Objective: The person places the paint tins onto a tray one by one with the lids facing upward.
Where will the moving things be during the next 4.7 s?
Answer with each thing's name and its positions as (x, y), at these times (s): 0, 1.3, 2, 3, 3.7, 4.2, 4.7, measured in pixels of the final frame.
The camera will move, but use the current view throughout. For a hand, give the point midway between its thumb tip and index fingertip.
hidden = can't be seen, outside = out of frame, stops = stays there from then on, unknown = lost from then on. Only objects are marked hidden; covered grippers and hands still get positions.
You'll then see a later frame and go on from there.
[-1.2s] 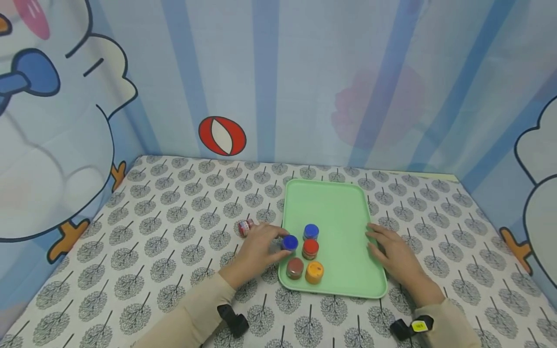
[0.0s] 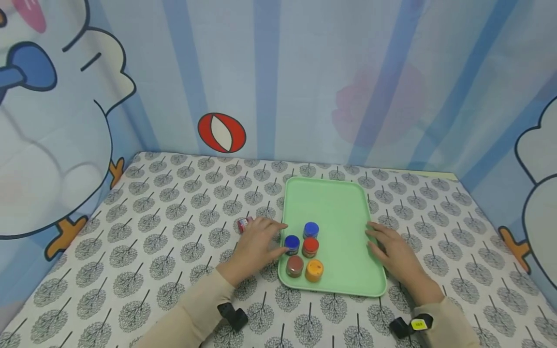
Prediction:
green-lidded paint tin: hidden (254, 250) (259, 246) (282, 225) (291, 223) (294, 224) (296, 225)
left hand: (287, 233) (262, 245) (261, 241) (283, 220) (292, 219) (295, 219) (297, 220)

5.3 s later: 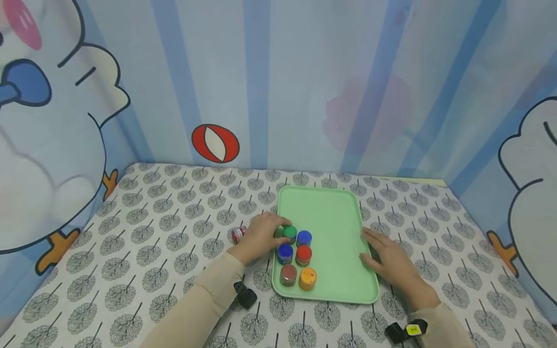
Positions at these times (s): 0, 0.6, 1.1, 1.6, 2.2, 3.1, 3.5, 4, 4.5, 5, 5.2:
dark red-lidded paint tin: (238, 234) hidden hidden (242, 232) (242, 232) (249, 227) (256, 222) (265, 219) (278, 214) (284, 214) (287, 216)
left hand: (290, 228) (281, 225) (258, 225) (249, 229) (247, 231) (252, 225) (260, 218) (268, 216) (280, 212) (287, 211) (289, 212)

